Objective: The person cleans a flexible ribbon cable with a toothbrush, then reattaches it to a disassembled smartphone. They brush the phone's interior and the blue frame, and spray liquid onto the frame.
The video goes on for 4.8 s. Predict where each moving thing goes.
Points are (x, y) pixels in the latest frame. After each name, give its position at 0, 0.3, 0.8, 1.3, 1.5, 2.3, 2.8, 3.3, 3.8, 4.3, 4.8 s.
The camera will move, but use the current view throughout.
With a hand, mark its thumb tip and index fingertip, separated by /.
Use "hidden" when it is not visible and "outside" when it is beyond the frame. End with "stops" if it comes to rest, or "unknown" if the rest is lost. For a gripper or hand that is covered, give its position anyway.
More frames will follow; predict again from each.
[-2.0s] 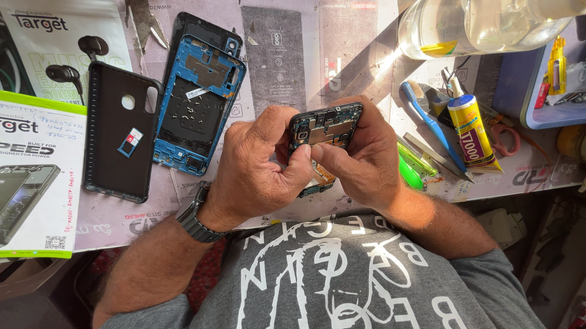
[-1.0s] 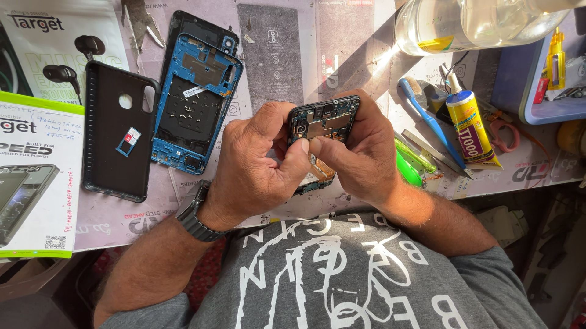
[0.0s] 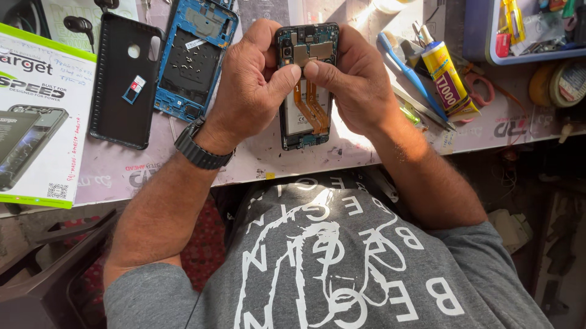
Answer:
opened smartphone with orange ribbon cables: (306, 87) (306, 84) (298, 83) (299, 68) (300, 61) (311, 65) (314, 78) (313, 86) stops
left hand: (294, 69)/(288, 51) (291, 64)/(286, 48) (284, 54)/(290, 37) (303, 68)/(290, 19) (301, 64)/(290, 12) (308, 78)/(301, 37) (303, 65)/(306, 53) (301, 67)/(310, 59) (302, 67)/(311, 56) (300, 67)/(309, 58) (312, 74)/(309, 70)
right hand: (315, 71)/(311, 49) (313, 82)/(304, 57) (308, 92)/(294, 71) (315, 93)/(303, 61) (310, 100)/(305, 60) (326, 70)/(316, 50) (322, 72)/(313, 47) (322, 67)/(317, 50) (326, 66)/(317, 52) (320, 80)/(315, 48) (323, 98)/(320, 64)

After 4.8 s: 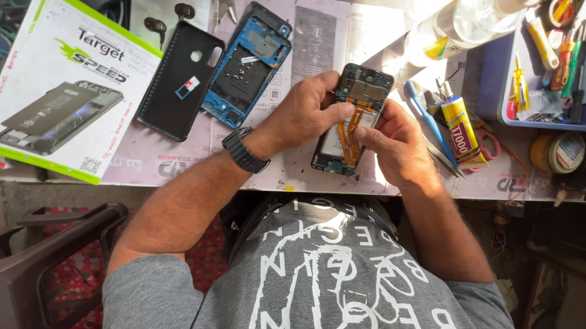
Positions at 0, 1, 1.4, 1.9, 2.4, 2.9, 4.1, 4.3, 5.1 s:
opened smartphone with orange ribbon cables: (352, 120) (335, 98) (330, 99) (331, 99) (307, 96) (305, 98) (308, 112) (317, 109) (317, 109)
blue toothbrush: (430, 122) (430, 122) (430, 122) (430, 122) (430, 122) (430, 122) (430, 122) (441, 105) outside
left hand: (352, 108)/(349, 104) (335, 97)/(350, 81) (323, 81)/(354, 83) (330, 94)/(357, 79) (313, 98)/(317, 86) (307, 99)/(293, 92) (312, 114)/(285, 100) (328, 103)/(304, 84) outside
right hand: (359, 130)/(358, 101) (455, 133)/(466, 127) (447, 131)/(465, 126) (366, 160)/(401, 134) (449, 115)/(458, 114) (409, 109)/(415, 110) (424, 113)/(431, 112) (420, 112)/(433, 111) (512, 72)/(530, 21)

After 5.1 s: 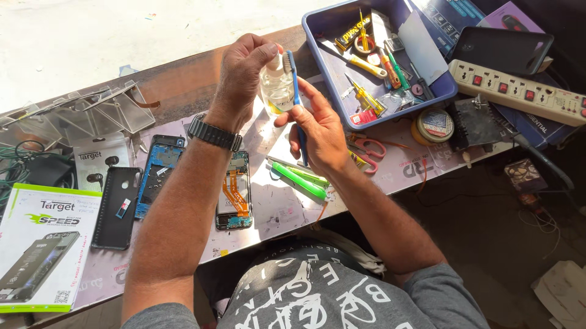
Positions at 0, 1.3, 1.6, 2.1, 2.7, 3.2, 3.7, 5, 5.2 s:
opened smartphone with orange ribbon cables: (234, 190) (234, 190) (230, 179) (219, 163) (247, 170) (260, 180) (243, 177) (239, 175) (238, 175)
blue toothbrush: (299, 108) (262, 170) (244, 186) (270, 172) (275, 136) (237, 140) (238, 130) (236, 159) (234, 157)
left hand: (274, 45)/(277, 50) (234, 186)/(200, 165) (237, 181)/(203, 173) (222, 163)/(216, 154) (275, 228)/(266, 239) (263, 182)/(281, 162) (242, 174)/(254, 171) (244, 174)/(225, 153) (244, 173)/(225, 154)
right hand: (295, 107)/(293, 80) (271, 187)/(266, 169) (249, 203)/(247, 178) (256, 186)/(267, 158) (264, 170)/(264, 128) (267, 176)/(241, 129) (284, 156)/(268, 133) (282, 180)/(262, 166) (278, 178)/(261, 163)

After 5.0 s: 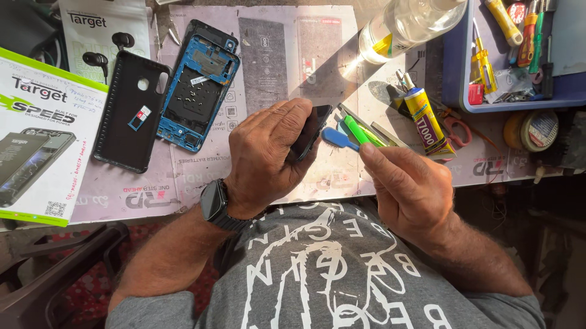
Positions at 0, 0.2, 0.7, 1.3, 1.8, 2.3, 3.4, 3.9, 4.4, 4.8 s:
opened smartphone with orange ribbon cables: (309, 133) (308, 133) (311, 132) (318, 129) (317, 128) (317, 129) (309, 124) (300, 159) (293, 142) (296, 142)
blue toothbrush: (368, 154) (371, 153) (375, 155) (366, 160) (381, 147) (355, 144) (388, 140) (374, 145) (346, 154) (352, 155)
left hand: (321, 138)/(309, 101) (321, 136)/(309, 103) (323, 134)/(314, 102) (326, 136)/(318, 96) (328, 128)/(318, 97) (335, 128)/(324, 94) (323, 129)/(327, 118) (303, 148)/(325, 137) (314, 145)/(321, 141) (317, 141)/(332, 145)
right hand: (369, 165)/(363, 147) (367, 162)/(366, 143) (370, 165)/(371, 147) (365, 170)/(363, 148) (374, 160)/(376, 137) (348, 167)/(359, 130) (378, 161)/(399, 127) (369, 168)/(382, 133) (343, 174)/(347, 144) (347, 169)/(354, 142)

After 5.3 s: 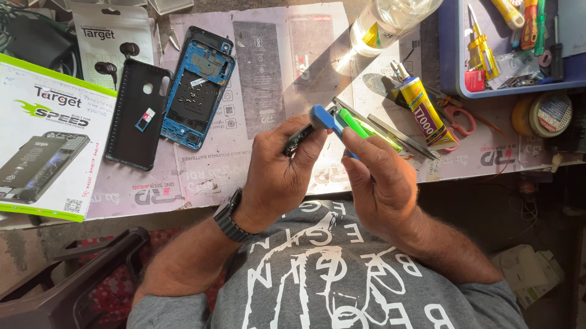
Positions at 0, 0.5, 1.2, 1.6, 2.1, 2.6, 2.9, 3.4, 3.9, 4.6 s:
opened smartphone with orange ribbon cables: (301, 138) (306, 138) (310, 137) (312, 132) (312, 131) (315, 131) (315, 128) (318, 127) stops
blue toothbrush: (348, 143) (352, 147) (360, 142) (368, 143) (356, 144) (357, 150) (374, 143) (368, 150) stops
left hand: (324, 135)/(328, 128) (326, 132)/(316, 106) (328, 132)/(318, 108) (327, 128)/(317, 104) (330, 129)/(316, 103) (332, 129)/(320, 102) stops
right hand: (342, 160)/(346, 132) (344, 159)/(351, 138) (352, 153)/(357, 131) (354, 150)/(363, 127) (348, 156)/(356, 135) (350, 157)/(356, 138) (364, 153)/(370, 131) (364, 160)/(364, 138) stops

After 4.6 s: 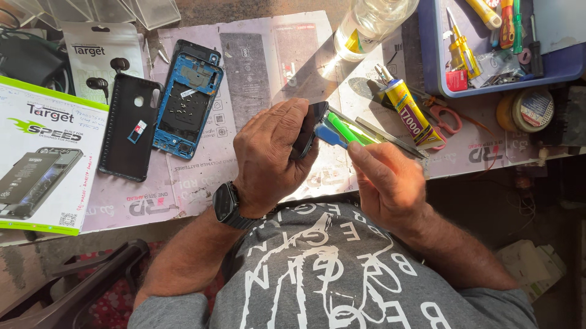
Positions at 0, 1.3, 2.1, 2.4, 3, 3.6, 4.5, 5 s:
blue toothbrush: (357, 152) (368, 151) (377, 146) (350, 149) (347, 156) (350, 162) (373, 131) (364, 153)
left hand: (318, 133)/(305, 102) (318, 132)/(307, 104) (318, 132)/(308, 104) (324, 135)/(312, 106) (325, 135)/(312, 105) (329, 135)/(310, 105) (323, 134)/(316, 109) (329, 137)/(319, 107)
right hand: (355, 159)/(352, 141) (361, 158)/(362, 139) (368, 158)/(373, 137) (342, 160)/(350, 140) (339, 161)/(345, 145) (351, 171)/(347, 156) (366, 149)/(368, 128) (359, 157)/(361, 136)

